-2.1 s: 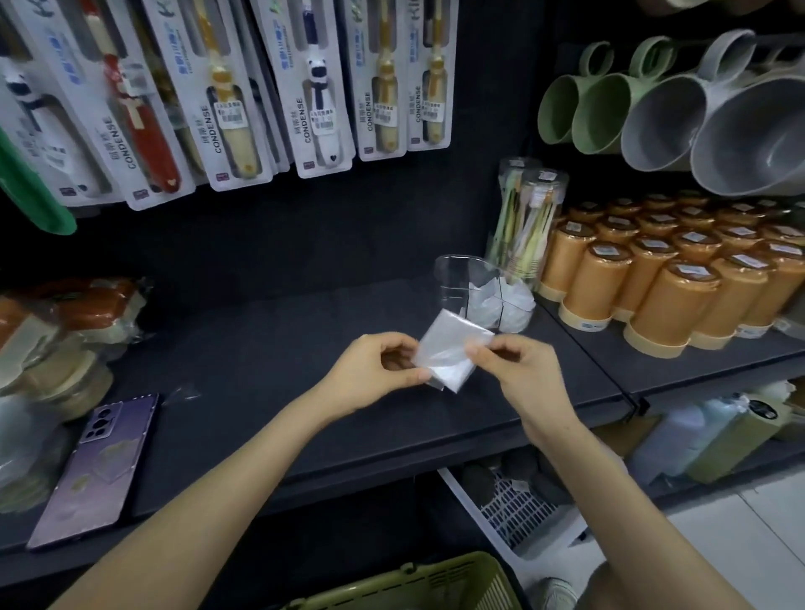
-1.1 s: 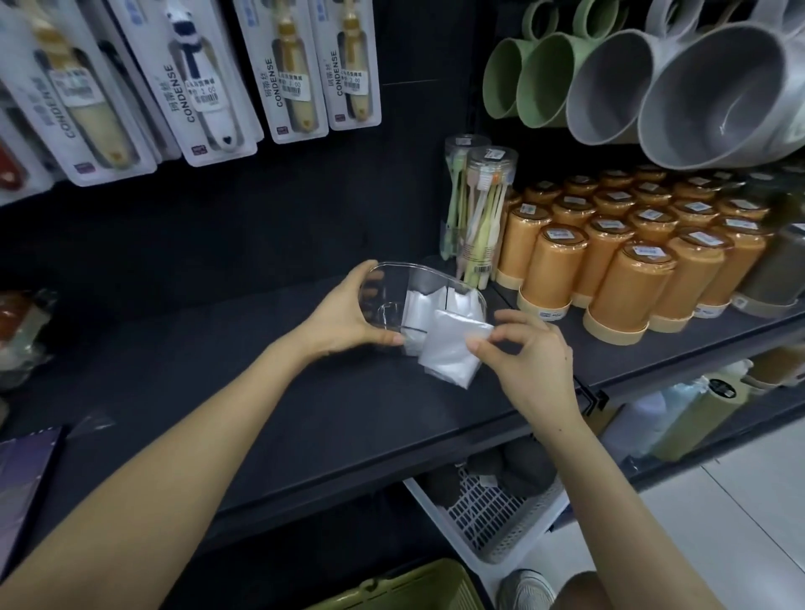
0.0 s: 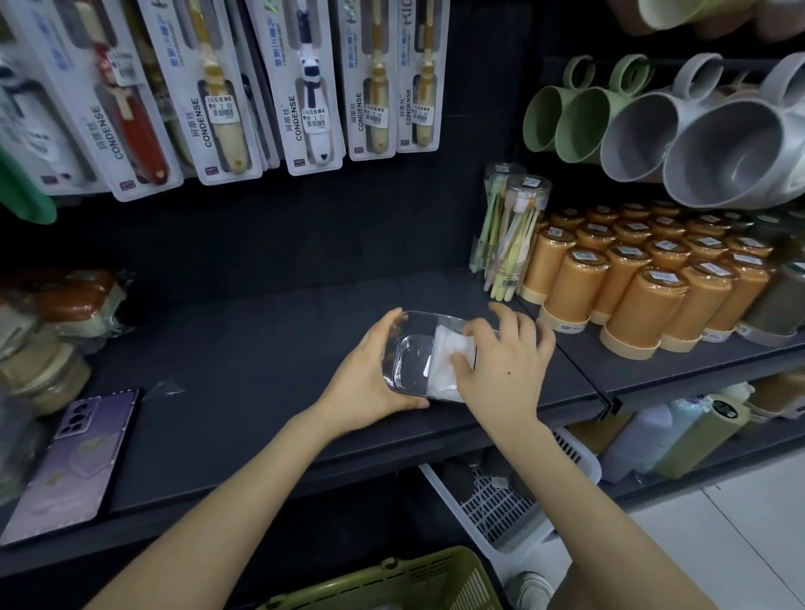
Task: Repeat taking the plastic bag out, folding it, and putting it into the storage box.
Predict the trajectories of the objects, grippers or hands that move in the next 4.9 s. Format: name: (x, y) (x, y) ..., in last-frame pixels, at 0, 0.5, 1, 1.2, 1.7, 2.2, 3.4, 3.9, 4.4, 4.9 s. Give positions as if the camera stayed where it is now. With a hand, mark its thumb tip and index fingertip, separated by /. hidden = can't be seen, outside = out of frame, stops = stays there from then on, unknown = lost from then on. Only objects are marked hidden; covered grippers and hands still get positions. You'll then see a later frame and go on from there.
clear plastic storage box: (436, 357) (436, 359) (437, 357) (440, 356) (449, 333) (444, 313) stops
translucent plastic bag: (450, 363) (451, 367) (450, 364) (455, 364) (451, 341) (448, 322) hidden hidden hidden hidden
left hand: (428, 405)/(400, 307) (429, 406)/(403, 310) (431, 401)/(404, 307) (431, 396)/(407, 305) (438, 365)/(404, 289) (436, 327)/(390, 270) (239, 541)/(222, 478) (229, 548)/(227, 474) (240, 562)/(231, 492) (255, 577)/(261, 560)
right hand: (463, 366)/(474, 341) (434, 369)/(449, 353) (432, 382)/(449, 354) (445, 365)/(451, 346) (525, 353)/(532, 349) (500, 379)/(510, 374) outside outside (344, 590)/outside (306, 478)/(315, 503)

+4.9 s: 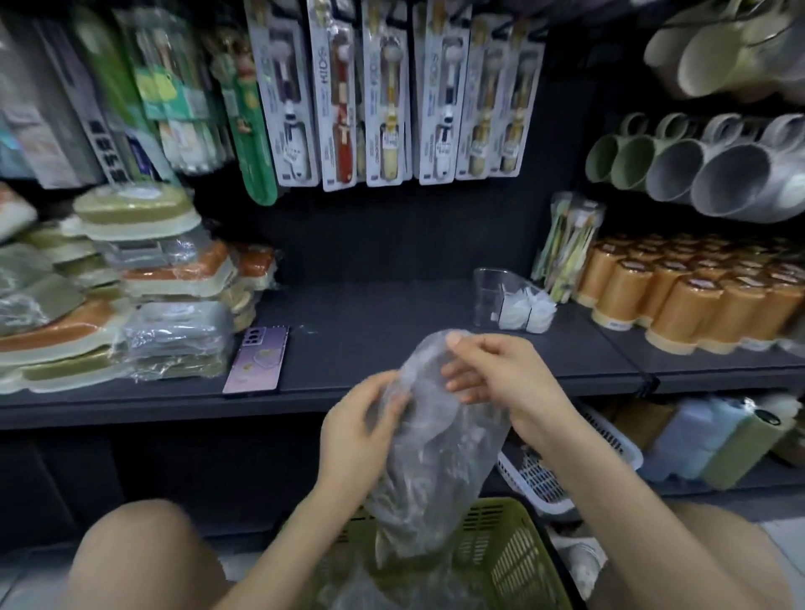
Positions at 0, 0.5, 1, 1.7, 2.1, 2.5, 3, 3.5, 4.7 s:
translucent plastic bag: (434, 447) (392, 418) (422, 409) (394, 358) (395, 369) (401, 388) (392, 354) (361, 345) (396, 336)
left hand: (411, 385)/(412, 380) (360, 322)/(374, 350) (453, 339)/(426, 295) (349, 289)/(349, 297) (316, 290)/(314, 293) (426, 290)/(417, 278) (362, 262)/(372, 262) (289, 263)/(291, 256) (333, 326)/(336, 343)
right hand: (444, 334)/(445, 353) (397, 364)/(407, 368) (418, 293)/(436, 328) (457, 331)/(456, 332) (485, 327)/(476, 319) (438, 290)/(423, 285) (443, 364)/(429, 333) (462, 351)/(477, 360) (396, 349)/(389, 341)

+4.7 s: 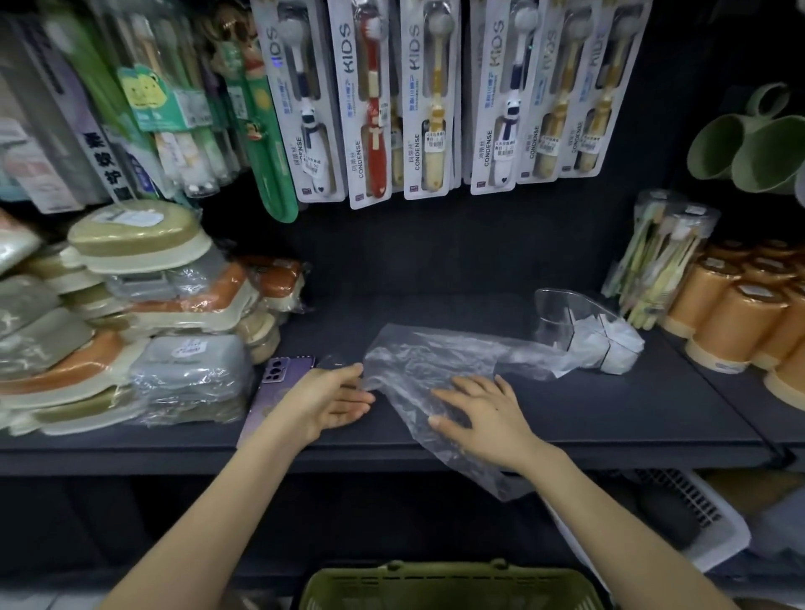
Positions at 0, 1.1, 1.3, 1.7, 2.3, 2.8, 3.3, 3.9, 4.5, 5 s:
translucent plastic bag: (438, 384) (446, 386) (448, 398) (446, 403) (425, 400) (432, 409) (416, 413) (412, 410) (422, 409) (440, 421)
left hand: (363, 369)/(366, 388) (324, 391)/(331, 375) (334, 415)/(353, 402) (359, 411)/(353, 408) (374, 391)/(362, 371) (392, 364)/(372, 341) (400, 364)/(385, 335) (389, 387)/(382, 373) (398, 411)/(389, 383) (342, 402)/(366, 417)
right hand: (439, 414)/(429, 383) (570, 409)/(559, 397) (564, 436)/(561, 416) (555, 405)/(552, 389) (488, 381)/(487, 405) (503, 336)/(496, 323) (415, 360)/(419, 343) (420, 407)/(427, 398) (447, 501)/(444, 449) (470, 413)/(474, 428)

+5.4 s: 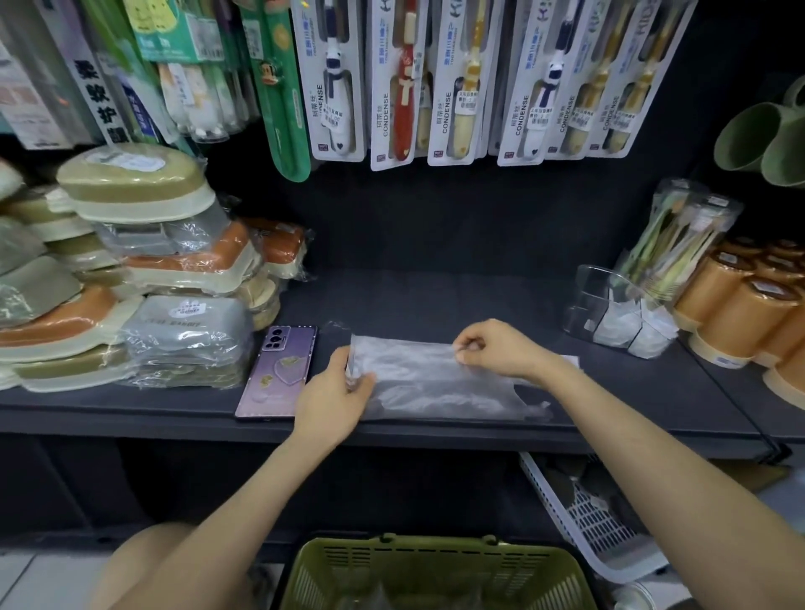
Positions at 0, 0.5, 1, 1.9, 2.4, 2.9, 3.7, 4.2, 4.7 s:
translucent plastic bag: (434, 380) (448, 385) (446, 382) (456, 384) (445, 371) (441, 364) (448, 367) (443, 366) (456, 368)
left hand: (371, 367)/(356, 349) (417, 380)/(404, 351) (427, 396)/(406, 344) (435, 399)/(407, 339) (390, 365)/(388, 379) (373, 344)/(375, 345) (423, 365)/(412, 333) (431, 370)/(415, 335) (431, 372)/(415, 337)
right hand: (455, 353)/(451, 354) (457, 361)/(447, 360) (460, 348)/(454, 330) (485, 409)/(481, 411) (484, 358)/(483, 369) (471, 349)/(483, 364) (469, 351)/(478, 365) (454, 367)/(446, 344) (525, 354)/(524, 335)

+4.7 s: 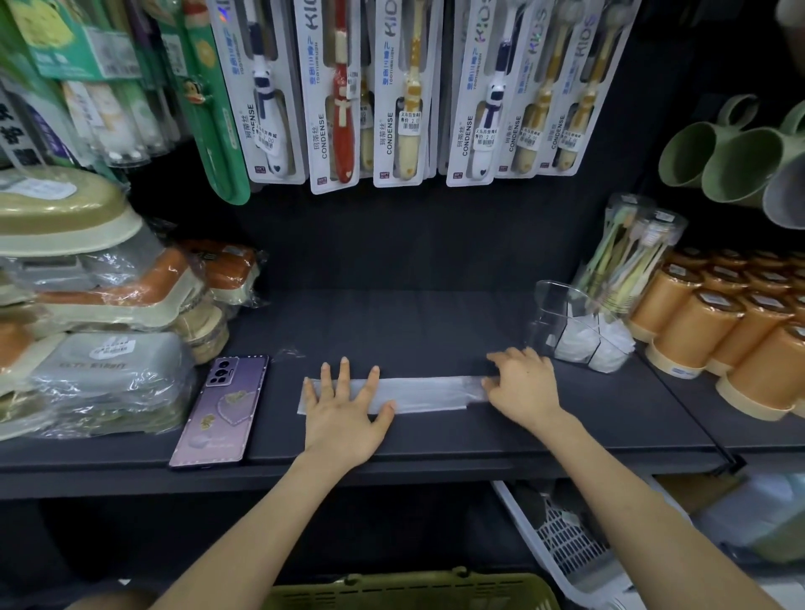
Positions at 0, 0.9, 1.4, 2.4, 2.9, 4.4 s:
translucent plastic bag: (418, 394) (423, 413) (399, 401) (416, 412) (431, 416) (432, 406)
left hand: (390, 399)/(375, 363) (435, 423)/(448, 393) (394, 391)/(400, 381) (373, 358)/(377, 347) (422, 415)/(421, 372) (405, 387)/(406, 361)
right hand: (487, 375)/(486, 354) (472, 407)/(468, 407) (420, 401)/(421, 398) (443, 421)/(450, 418) (466, 386)/(466, 376) (470, 399)/(477, 406)

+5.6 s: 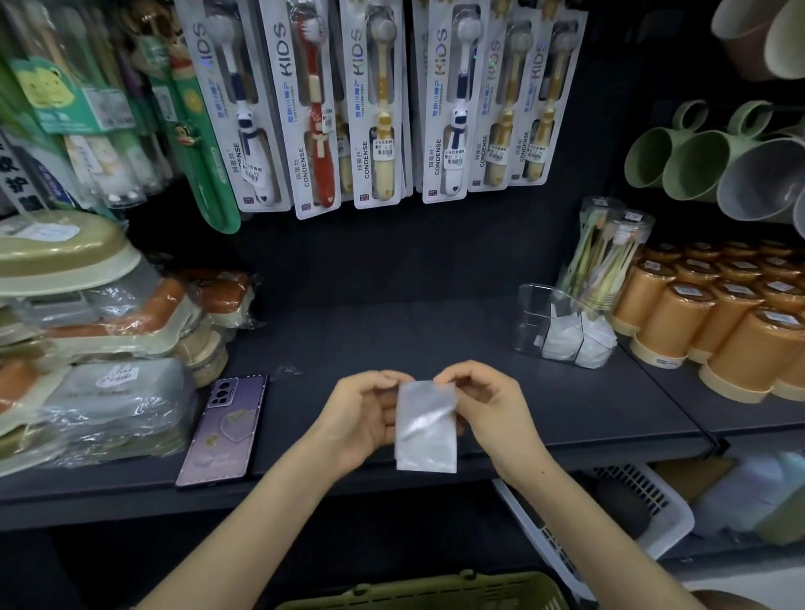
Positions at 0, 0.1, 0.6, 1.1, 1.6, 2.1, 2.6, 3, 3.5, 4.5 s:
clear plastic storage box: (563, 327) (563, 327) (563, 327) (563, 327) (564, 322) (562, 332) (556, 356) (546, 360) (546, 360) (559, 335)
translucent plastic bag: (426, 426) (432, 419) (473, 402) (510, 364) (590, 358) (609, 350) (561, 366) (551, 374) (551, 375) (561, 344)
left hand: (403, 386)/(420, 389) (413, 372)/(429, 395) (462, 409)/(468, 387) (508, 384)/(504, 367) (543, 328)/(508, 286) (548, 346)/(530, 291) (543, 394)/(527, 315) (539, 404)/(521, 319) (538, 403)/(523, 319) (548, 347)/(512, 290)
right hand: (442, 391)/(433, 386) (449, 387)/(438, 382) (488, 376)/(483, 373) (519, 358)/(519, 360) (598, 349)/(608, 369) (621, 344)/(628, 360) (579, 357)/(583, 365) (560, 380)/(572, 359) (535, 380)/(554, 369) (622, 372)/(639, 371)

